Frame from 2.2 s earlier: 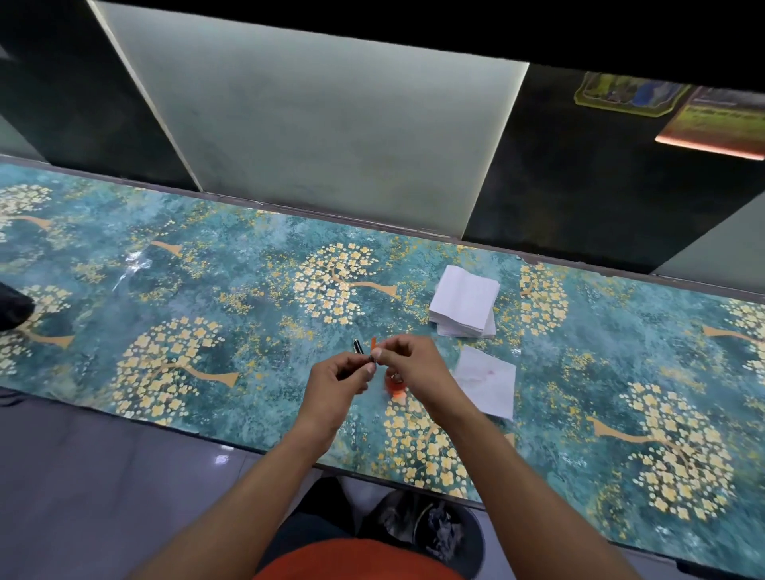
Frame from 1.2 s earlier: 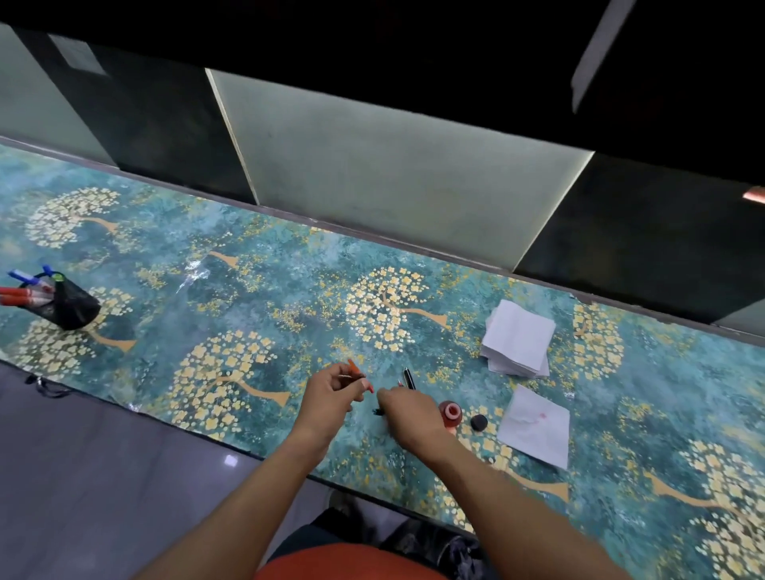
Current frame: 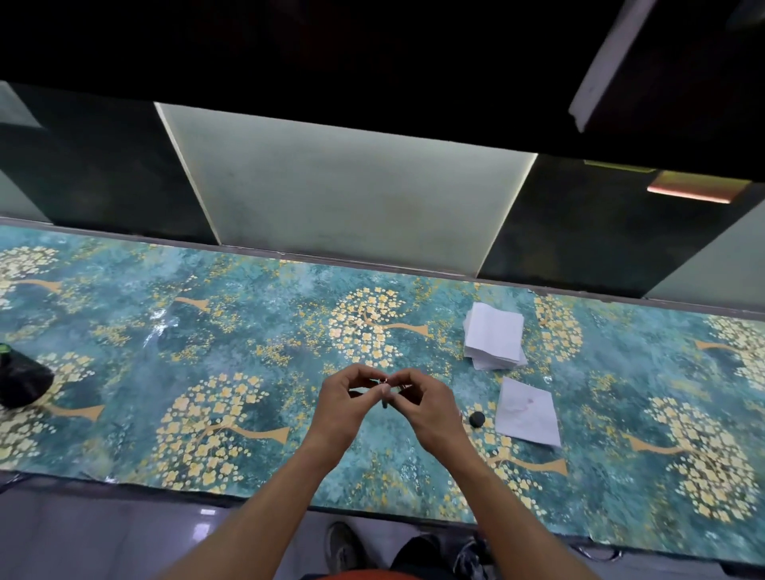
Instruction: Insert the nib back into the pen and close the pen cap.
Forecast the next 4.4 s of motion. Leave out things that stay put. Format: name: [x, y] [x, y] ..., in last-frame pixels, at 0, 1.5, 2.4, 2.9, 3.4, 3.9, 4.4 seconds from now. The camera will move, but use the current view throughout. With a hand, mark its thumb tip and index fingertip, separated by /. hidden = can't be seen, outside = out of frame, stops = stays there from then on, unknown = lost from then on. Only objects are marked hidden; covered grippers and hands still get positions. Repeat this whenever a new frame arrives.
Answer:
pen nib section: [380, 389] [422, 357] [440, 375] [444, 379] [449, 384] [448, 387] [441, 390]
black pen barrel: [387, 396] [390, 407] [420, 398] [425, 404] [430, 407] [431, 410] [426, 414]
left hand: [388, 388]/[387, 381] [398, 393]/[402, 385] [427, 388]/[433, 383] [432, 392]/[438, 386] [437, 394]/[445, 390] [438, 396]/[445, 392] [432, 400]/[438, 397]
right hand: [387, 392]/[389, 386] [429, 351]/[428, 352] [438, 363]/[452, 376] [444, 367]/[457, 386] [450, 374]/[456, 383] [455, 380]/[453, 381] [443, 383]/[445, 389]

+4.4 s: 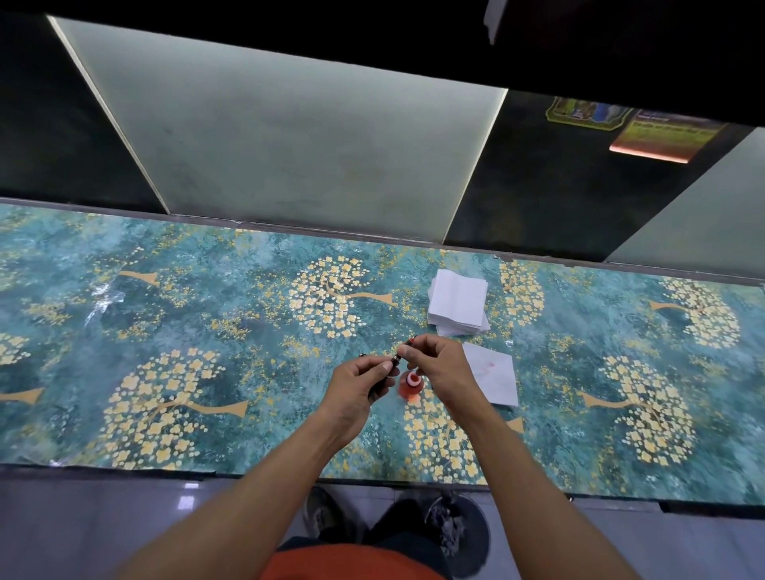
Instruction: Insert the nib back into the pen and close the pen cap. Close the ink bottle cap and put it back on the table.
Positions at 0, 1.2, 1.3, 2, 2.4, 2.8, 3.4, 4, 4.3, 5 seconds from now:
pen nib section: [398, 358] [335, 352] [339, 351] hidden hidden hidden hidden hidden hidden hidden
black pen barrel: [381, 381] [322, 391] [327, 389] [355, 383] [364, 387] [372, 381] [372, 401] [376, 397] hidden hidden
black pen cap: hidden [358, 339] [358, 325] [375, 327] [373, 338] [380, 334] [374, 364] [380, 363] [381, 356] [381, 356]
black ink bottle cap: [437, 384] [437, 384] [437, 384] [437, 384] [437, 384] [437, 384] [437, 384] [437, 383] [437, 372] [415, 377]
left hand: [388, 368]/[395, 365] [324, 379]/[330, 377] [330, 375]/[335, 375] [359, 368]/[363, 368] [369, 366]/[372, 366] [377, 364]/[378, 364] [378, 386]/[370, 389] [384, 382]/[372, 378] [415, 399]/[412, 369] [415, 394]/[419, 374]
right hand: [399, 350]/[402, 356] [356, 342]/[362, 339] [354, 320]/[364, 320] [372, 324]/[380, 324] [373, 335]/[377, 337] [384, 337]/[387, 338] [445, 367]/[446, 372] [445, 387]/[442, 380] [435, 377]/[437, 371] [416, 382]/[412, 370]

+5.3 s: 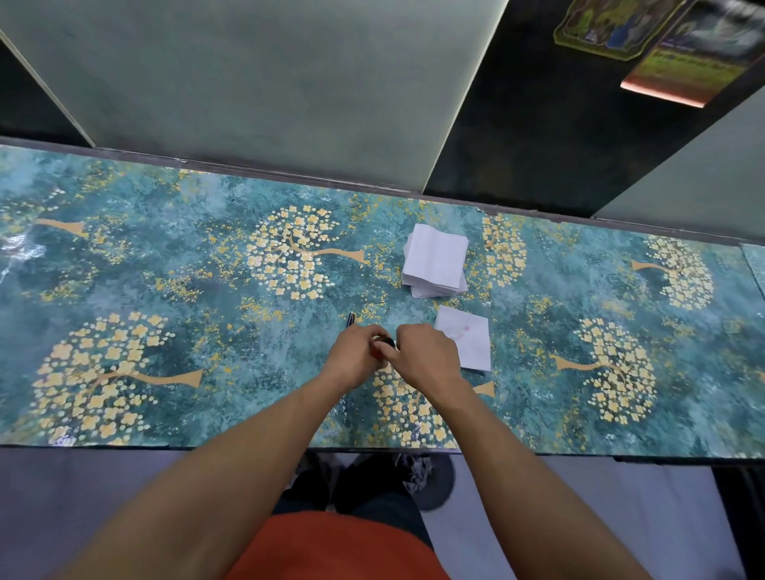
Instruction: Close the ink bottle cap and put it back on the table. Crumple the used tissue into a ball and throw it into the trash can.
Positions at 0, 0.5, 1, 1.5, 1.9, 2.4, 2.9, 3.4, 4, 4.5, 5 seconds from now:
ink-stained white tissue: [466, 337] [466, 337] [466, 337] [466, 337] [466, 337] [466, 337] [466, 337] [464, 332] [440, 349] [457, 377] [448, 370]
left hand: [383, 359]/[388, 344] [388, 364]/[389, 341] [388, 359]/[390, 340] [385, 359]/[391, 341] [383, 360]/[390, 346] [382, 361]/[389, 343] [381, 362]/[389, 343] [387, 368]/[366, 359] [417, 384]/[406, 383] [457, 362]/[460, 360] [463, 369]/[460, 365]
right hand: [378, 341]/[404, 345] [389, 349]/[394, 330] [383, 351]/[381, 332] [382, 352]/[382, 332] [378, 341]/[399, 338] [380, 346]/[393, 337] [380, 345]/[394, 335] [440, 354]/[447, 332] [466, 361]/[456, 352] [483, 378]/[472, 379] [461, 377]/[465, 351]

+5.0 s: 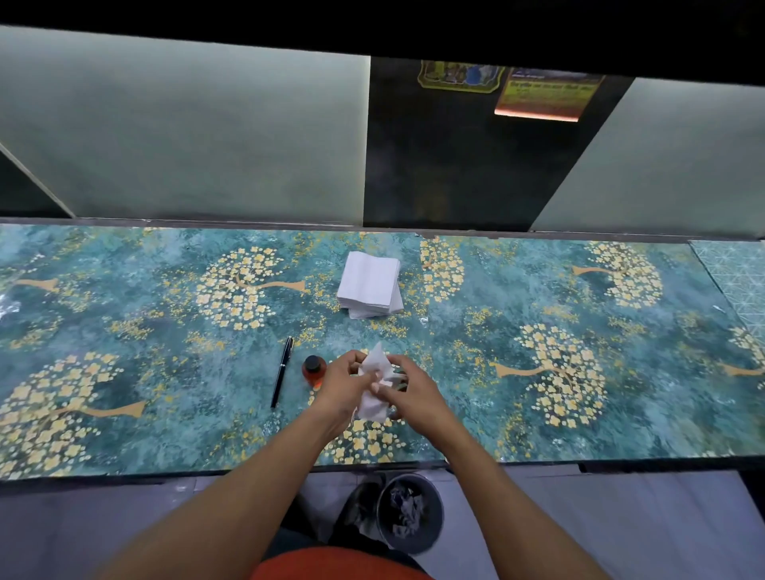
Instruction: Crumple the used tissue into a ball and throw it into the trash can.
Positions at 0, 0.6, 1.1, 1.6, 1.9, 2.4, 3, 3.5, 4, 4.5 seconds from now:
ink-stained white tissue: [375, 381] [387, 398] [363, 426] [344, 506] [376, 545] outside outside outside outside hidden
left hand: [381, 377]/[376, 372] [379, 387]/[373, 383] [365, 431]/[364, 417] [347, 509]/[346, 489] [370, 529]/[364, 513] outside outside outside outside outside
right hand: [374, 383]/[383, 359] [395, 384]/[386, 392] [367, 415]/[369, 415] [357, 502]/[351, 484] [375, 525]/[381, 536] outside outside outside outside outside

